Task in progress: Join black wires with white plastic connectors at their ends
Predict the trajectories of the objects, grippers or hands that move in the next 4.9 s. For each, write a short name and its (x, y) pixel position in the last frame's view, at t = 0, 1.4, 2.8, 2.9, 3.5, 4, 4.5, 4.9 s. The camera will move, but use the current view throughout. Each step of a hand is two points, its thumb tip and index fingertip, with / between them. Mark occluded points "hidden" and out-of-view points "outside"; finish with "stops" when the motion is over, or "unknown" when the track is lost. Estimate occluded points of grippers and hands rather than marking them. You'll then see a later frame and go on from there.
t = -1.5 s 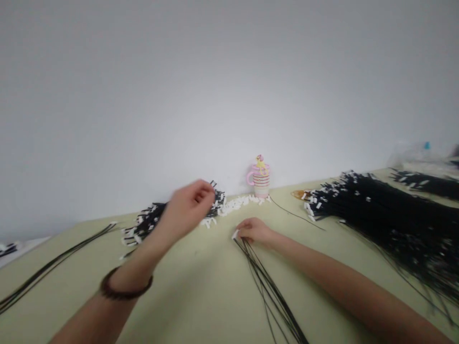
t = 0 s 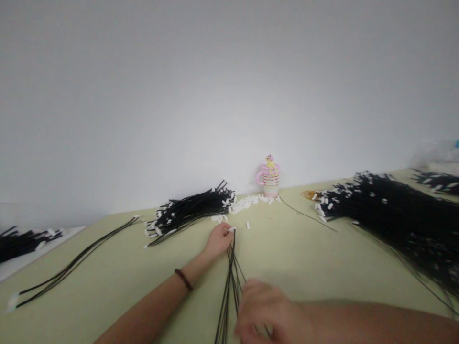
bundle of black wires with white end plug: (230, 282) (253, 304) (242, 307) (242, 307) (246, 301) (273, 274) (256, 299) (256, 301)
small white plastic connector: (248, 226) (261, 247) (262, 241) (262, 246) (261, 248) (283, 267) (266, 251) (258, 239)
left hand: (232, 233)/(232, 232) (252, 242)/(251, 247) (244, 233)/(243, 236) (243, 232)/(240, 233) (243, 233)/(243, 224) (242, 234)/(242, 229) (244, 236)/(247, 235) (249, 240)/(251, 240)

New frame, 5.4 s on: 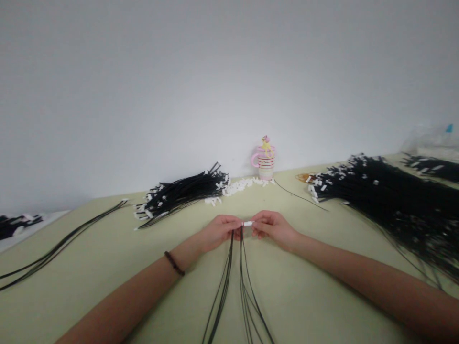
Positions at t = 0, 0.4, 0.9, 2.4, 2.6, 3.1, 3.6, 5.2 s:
small white plastic connector: (248, 224) (246, 225) (248, 223) (244, 227) (244, 227) (249, 223) (249, 223) (230, 211)
left hand: (243, 225)/(246, 228) (243, 225)/(246, 231) (243, 223)/(246, 229) (241, 227)/(243, 233) (242, 227)/(243, 232) (244, 223)/(246, 232) (244, 224)/(246, 231) (230, 212)/(228, 217)
right hand: (253, 225)/(252, 223) (251, 226)/(251, 224) (251, 228)/(251, 223) (247, 228)/(248, 229) (245, 229)/(247, 228) (242, 233)/(244, 244) (246, 235)/(249, 244) (287, 201)/(285, 195)

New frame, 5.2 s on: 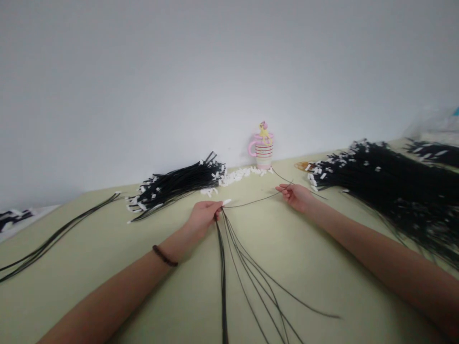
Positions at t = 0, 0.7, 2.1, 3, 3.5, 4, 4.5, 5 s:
bundle of black wires with white end plug: (238, 263) (235, 276) (234, 316) (237, 324) (238, 321) (237, 323) (237, 322) (236, 326)
small white plastic connector: (227, 202) (225, 217) (233, 249) (235, 249) (235, 248) (235, 250) (235, 250) (238, 253)
left hand: (226, 203)/(224, 208) (222, 219)/(223, 225) (229, 249)/(232, 261) (228, 249)/(229, 266) (228, 250)/(228, 269) (228, 249)/(228, 272) (229, 249)/(228, 273) (233, 252)/(231, 275)
right hand: (285, 190)/(283, 184) (274, 207)/(271, 211) (247, 260)/(249, 264) (244, 259)/(251, 264) (243, 257)/(249, 263) (245, 258)/(252, 263) (245, 258)/(252, 263) (248, 258)/(257, 266)

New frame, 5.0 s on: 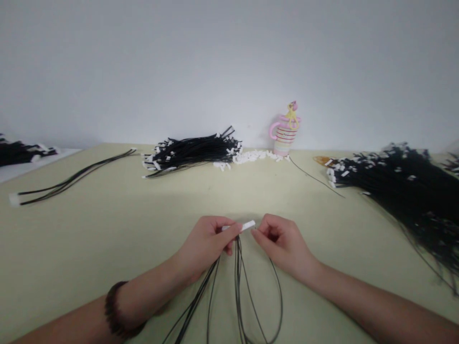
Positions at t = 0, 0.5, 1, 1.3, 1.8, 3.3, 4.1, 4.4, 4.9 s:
small white plastic connector: (248, 226) (251, 230) (251, 231) (251, 233) (250, 229) (251, 233) (248, 230) (249, 228) (251, 238)
left hand: (244, 223)/(238, 243) (245, 229)/(241, 247) (246, 229)/(241, 248) (244, 229)/(242, 248) (244, 227)/(241, 243) (245, 229)/(242, 249) (243, 226)/(245, 240) (244, 226)/(244, 243) (249, 239)/(251, 245)
right hand: (256, 233)/(264, 241) (259, 237)/(267, 245) (260, 239)/(265, 245) (260, 242)/(264, 250) (261, 238)/(260, 245) (262, 244)/(260, 249) (260, 245)/(256, 247) (262, 239)/(257, 241) (264, 237)/(255, 235)

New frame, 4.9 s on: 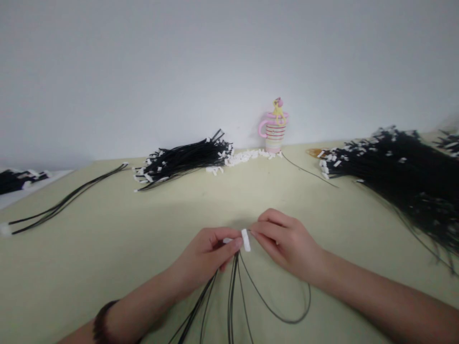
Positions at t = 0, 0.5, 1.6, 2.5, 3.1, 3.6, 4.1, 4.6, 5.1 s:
bundle of black wires with white end plug: (231, 296) (229, 303) (223, 300) (220, 304) (222, 303) (221, 299) (218, 299) (220, 296) (236, 293)
small white plastic connector: (246, 240) (244, 252) (242, 254) (241, 265) (242, 261) (251, 228) (245, 243) stops
left hand: (244, 242)/(247, 247) (247, 247)/(249, 253) (245, 247)/(240, 264) (247, 256)/(244, 273) (246, 252)/(241, 269) (239, 249)/(242, 258) (240, 239)/(240, 253) (235, 234)/(238, 251) (241, 242)/(246, 250)
right hand: (259, 238)/(250, 237) (256, 250)/(258, 254) (259, 253)/(254, 256) (257, 265)/(253, 267) (255, 259)/(251, 261) (257, 229)/(259, 233) (252, 247)/(260, 249) (251, 238)/(255, 243) (251, 239)/(257, 245)

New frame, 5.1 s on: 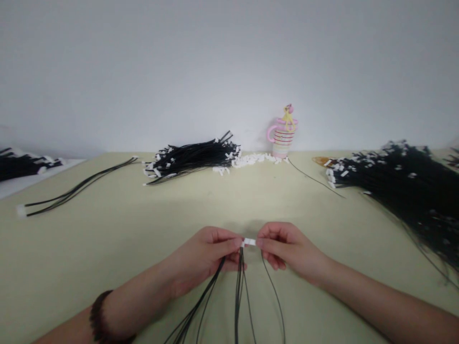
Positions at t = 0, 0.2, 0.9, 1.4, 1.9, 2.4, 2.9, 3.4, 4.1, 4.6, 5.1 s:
bundle of black wires with white end plug: (237, 293) (238, 295) (232, 298) (232, 299) (228, 284) (242, 275) (245, 275) (247, 276) (248, 274) (249, 268) (243, 256)
small white plastic connector: (250, 242) (252, 248) (249, 252) (248, 247) (240, 217) (255, 215) (254, 208) (257, 208) (258, 205) (256, 200) (250, 190)
left hand: (245, 243)/(250, 251) (246, 247)/(252, 253) (245, 249)/(244, 264) (246, 246)/(244, 258) (229, 218)/(228, 232) (250, 213)/(249, 221) (249, 206)/(249, 212) (251, 210)/(252, 211) (253, 207)/(254, 208) (251, 199)/(251, 204) (245, 189)/(244, 199)
right hand: (255, 241)/(260, 247) (257, 246)/(262, 255) (255, 251)/(258, 256) (254, 247)/(258, 254) (272, 283)/(271, 291) (269, 201)/(265, 202) (264, 220)/(269, 228) (252, 222)/(254, 232) (253, 216)/(252, 226) (253, 219)/(251, 222) (293, 197)/(286, 200)

